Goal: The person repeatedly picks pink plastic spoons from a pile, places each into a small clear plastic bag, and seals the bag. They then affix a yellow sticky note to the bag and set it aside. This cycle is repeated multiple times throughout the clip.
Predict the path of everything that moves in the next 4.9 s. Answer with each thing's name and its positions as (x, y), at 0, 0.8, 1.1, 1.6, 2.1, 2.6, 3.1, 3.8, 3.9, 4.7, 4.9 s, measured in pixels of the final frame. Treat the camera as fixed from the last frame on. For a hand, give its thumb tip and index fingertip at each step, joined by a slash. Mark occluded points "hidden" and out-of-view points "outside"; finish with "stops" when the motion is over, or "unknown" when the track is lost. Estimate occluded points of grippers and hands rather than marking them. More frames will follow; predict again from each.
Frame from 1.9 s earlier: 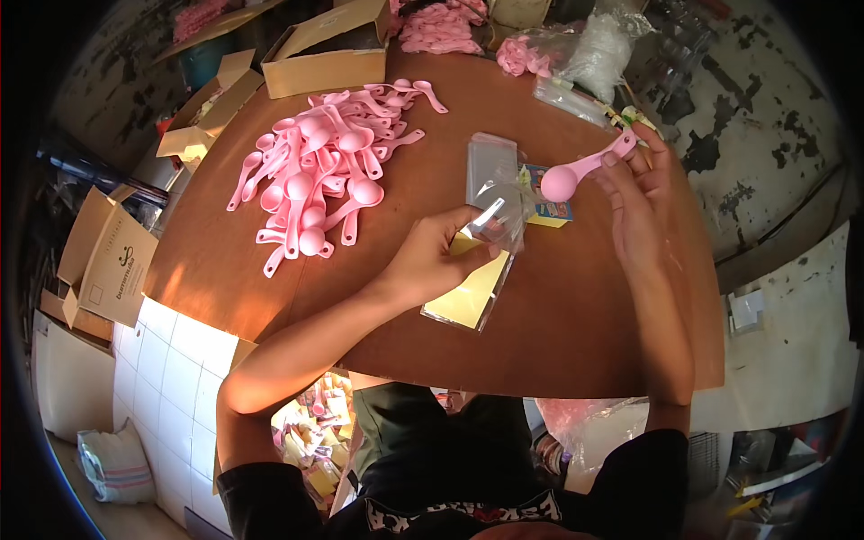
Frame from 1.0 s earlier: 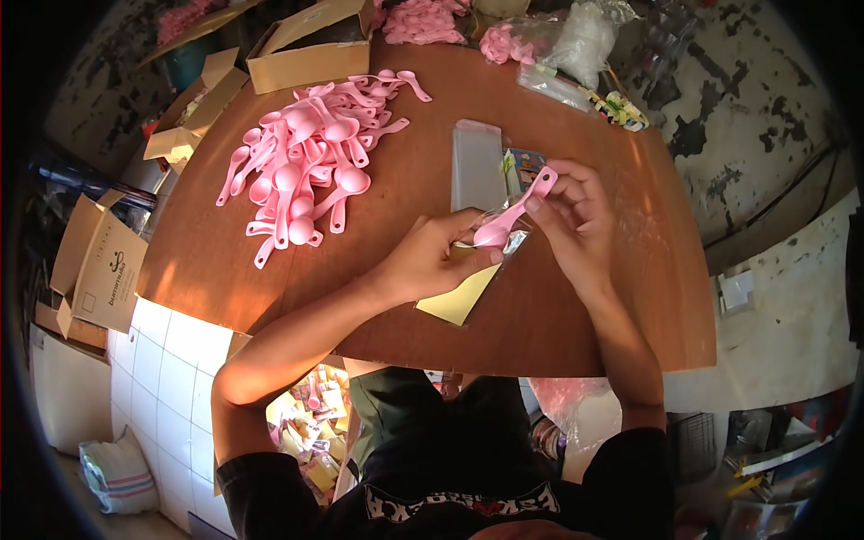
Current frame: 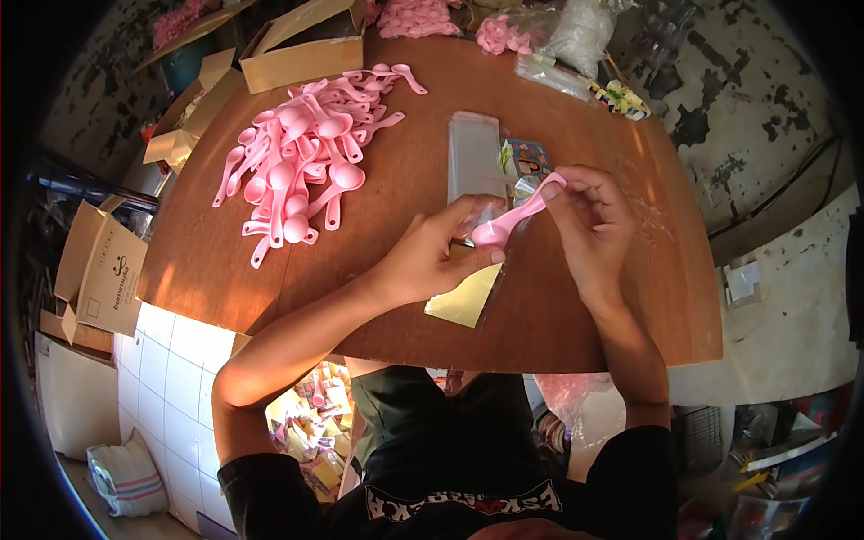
pink plastic spoon: (517, 215) (545, 212) (540, 261) (527, 317) (530, 314) (510, 266) (559, 271) (516, 271) (515, 273) (511, 278) (512, 280)
clear plastic bag: (489, 254) (526, 206) (531, 255) (522, 307) (525, 295) (493, 255) (540, 267) (497, 272) (497, 275) (493, 293) (495, 295)
yellow paper card: (464, 294) (502, 229) (520, 282) (496, 343) (513, 338) (494, 296) (537, 295) (497, 310) (496, 313) (488, 316) (490, 318)
left hand: (496, 256)/(496, 205) (501, 271)/(500, 184) (532, 254)/(535, 197) (514, 274)/(527, 249) (491, 288)/(495, 254) (466, 244)/(460, 203) (520, 256)/(518, 227) (510, 299)/(503, 246) (508, 294)/(500, 246) (465, 268)/(476, 259) (464, 268)/(478, 260)
right hand: (550, 188)/(557, 173) (583, 171)/(576, 158) (560, 211)/(550, 198) (558, 252)/(563, 248) (635, 200)/(627, 199) (650, 182)/(650, 169) (569, 236)/(559, 214) (531, 261)/(517, 248) (529, 260)/(516, 249) (532, 269)/(519, 264) (533, 274)/(521, 268)

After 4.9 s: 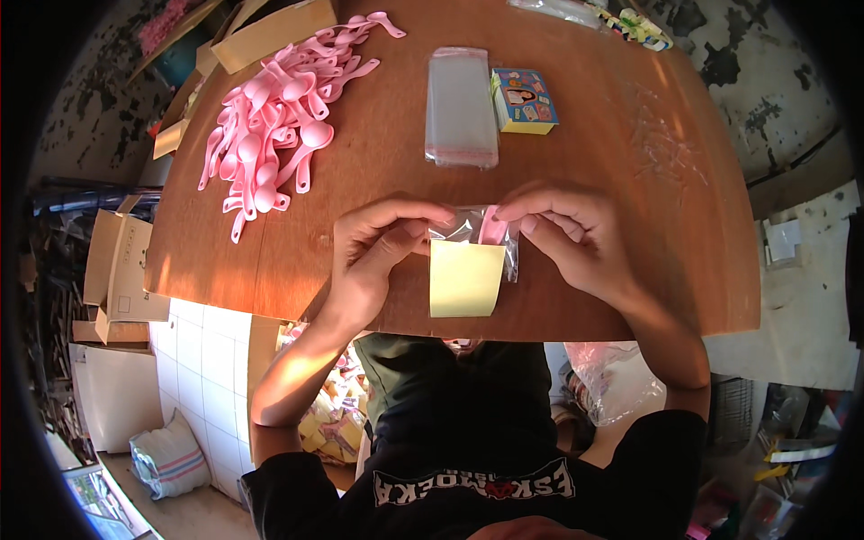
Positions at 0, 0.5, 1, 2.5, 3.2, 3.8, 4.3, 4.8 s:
pink plastic spoon: (491, 231) (487, 228) (457, 307) hidden hidden hidden hidden hidden
clear plastic bag: (470, 251) (462, 250) (435, 331) hidden hidden hidden hidden hidden
yellow paper card: (464, 279) (457, 274) (440, 355) hidden hidden hidden hidden hidden
clear plastic bag: hidden hidden hidden (456, 105) (435, 110) (436, 106) (430, 97) (422, 102)
left hand: (428, 220)/(446, 210) (430, 220)/(434, 196) (404, 346)/(394, 281) (420, 142)/(431, 119) (444, 164)/(452, 142) (428, 156)/(447, 118) (444, 176)/(455, 128) (428, 133)/(432, 126)
right hand: (519, 223)/(503, 216) (497, 260)/(494, 217) (476, 328)/(461, 290) (476, 183)/(478, 146) (489, 161)/(490, 152) (499, 152)/(502, 146) (496, 159)/(486, 148) (549, 123)/(547, 105)

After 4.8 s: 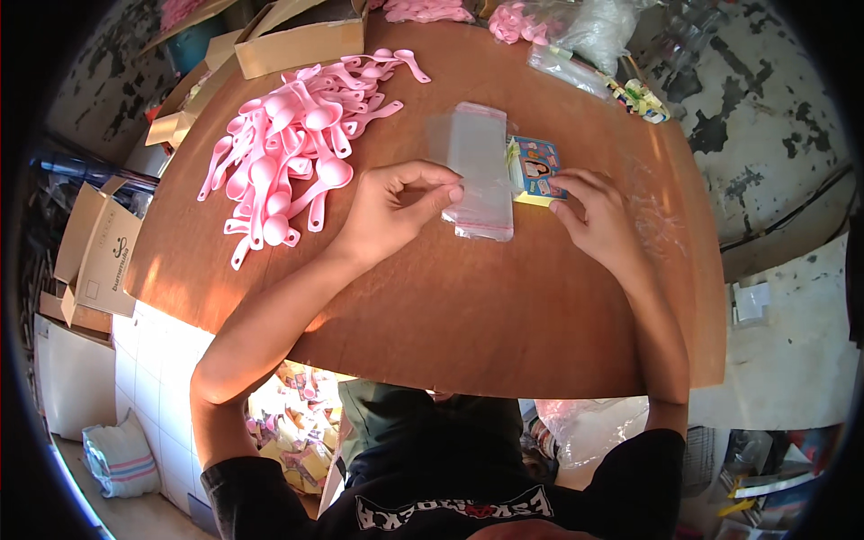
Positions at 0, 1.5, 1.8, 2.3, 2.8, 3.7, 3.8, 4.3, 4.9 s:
clear plastic bag: (451, 162) (451, 157) (496, 151) (558, 154) (553, 149) (571, 135) (608, 153) (636, 166) (633, 166)
yellow paper card: (537, 167) (510, 205) (531, 152) (551, 153) (539, 162) (531, 171) (567, 184) (623, 176) (614, 176)
left hand: (453, 194)/(456, 187) (474, 217)/(478, 175) (529, 149)/(533, 117) (594, 122)/(593, 99) (573, 140)/(579, 109) (572, 164)/(587, 102) (587, 184)/(612, 122) (603, 193)/(650, 122) (604, 199)/(644, 124)
right hand: (559, 198)/(560, 180) (558, 196)/(557, 185) (593, 145)/(586, 130) (621, 144)/(606, 121) (604, 150)/(587, 129) (637, 96)/(618, 84) (629, 83)/(613, 77) (424, 87)/(424, 73) (425, 86)/(422, 83)

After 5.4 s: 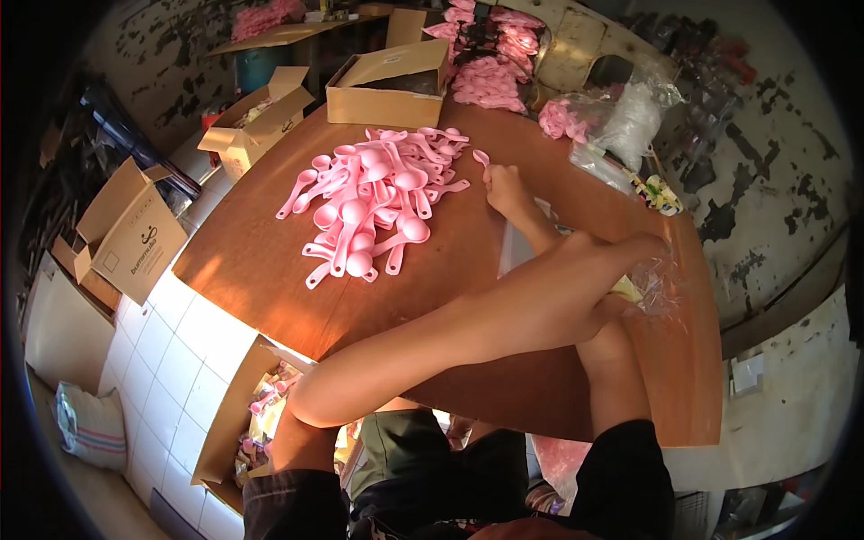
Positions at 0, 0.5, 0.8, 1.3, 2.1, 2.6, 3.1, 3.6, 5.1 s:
pink plastic spoon: (483, 162) (475, 161) (489, 158) (614, 183) (639, 199) (615, 223) (554, 293) (531, 306) (537, 325)
clear plastic bag: (645, 286) (629, 284) (629, 285) (584, 187) (592, 230) (586, 243) (526, 303) (506, 322) (506, 345)
yellow paper card: (625, 289) (608, 286) (598, 294) (552, 211) (563, 247) (549, 267) (487, 328) (470, 351) (470, 371)
left hand: (611, 301)/(654, 250) (596, 305)/(641, 253) (609, 303)/(648, 250) (588, 210)/(605, 158) (598, 251)/(613, 191) (605, 241)/(615, 197) (535, 312)/(549, 264) (521, 328)/(537, 283) (519, 351)/(541, 309)
right hand: (491, 182)/(487, 181) (485, 180)/(481, 179) (495, 181)/(490, 176) (632, 177)/(633, 163) (669, 184)/(670, 168) (628, 202)/(634, 191) (565, 267)/(567, 262) (562, 288)/(563, 282) (660, 255)/(657, 258)

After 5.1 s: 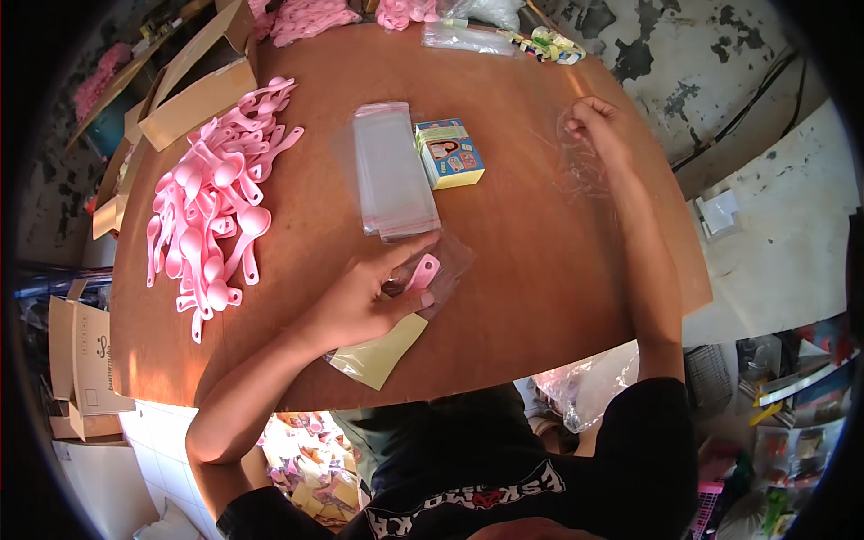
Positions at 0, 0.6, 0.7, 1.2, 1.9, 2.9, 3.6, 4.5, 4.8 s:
pink plastic spoon: (421, 275) (425, 279) (424, 272) (402, 239) (409, 224) (415, 262) (418, 259) (406, 254) (407, 252)
clear plastic bag: (408, 300) (410, 304) (409, 299) (394, 253) (429, 231) (435, 270) (440, 285) (430, 291) (426, 287)
yellow paper card: (379, 350) (383, 352) (385, 350) (387, 286) (429, 285) (438, 313) (442, 308) (431, 312) (426, 307)
left hand: (426, 301)/(434, 237) (432, 300)/(438, 235) (429, 294)/(431, 225) (419, 296)/(356, 165) (427, 269)/(434, 242) (406, 242)/(419, 237) (402, 246)/(417, 234) (415, 259)/(417, 246) (413, 271)/(414, 235)
right hand: (573, 111)/(570, 115) (602, 105)/(593, 98) (571, 101)/(562, 90) (419, 179)/(411, 163) (462, 166)/(433, 165) (456, 238)/(445, 227) (472, 236)/(460, 232) (462, 255)/(456, 242) (450, 270)/(451, 235)

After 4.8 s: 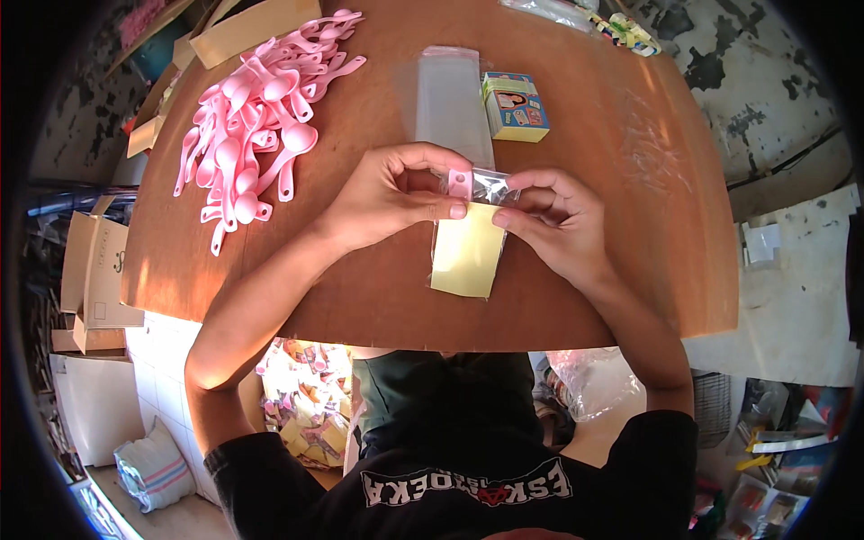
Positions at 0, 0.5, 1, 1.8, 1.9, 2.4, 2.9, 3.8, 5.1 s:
clear plastic bag: (471, 229) (336, 435) hidden hidden hidden hidden hidden hidden hidden
yellow paper card: (467, 250) (330, 446) hidden hidden hidden hidden hidden hidden hidden
clear plastic bag: hidden (451, 112) (451, 112) (447, 104) (441, 106) (435, 113) (416, 106) (393, 110) (400, 150)
yellow paper card: (516, 103) (516, 103) (516, 103) (516, 103) (516, 103) (516, 103) (516, 103) (511, 101) (468, 149)
left hand: (462, 208)/(469, 173) (336, 433)/(353, 414) (418, 449)/(437, 419) (406, 144)/(419, 129) (403, 144)/(418, 128) (412, 160)/(432, 117) (424, 151)/(431, 136) (416, 143)/(419, 135) (422, 171)/(421, 129)
right hand: (500, 217)/(507, 182) (524, 189)/(521, 168) (478, 217)/(475, 171) (447, 192)/(452, 145) (445, 193)/(453, 143) (461, 188)/(468, 131) (460, 202)/(452, 152) (521, 133)/(522, 116) (515, 144)/(520, 126)

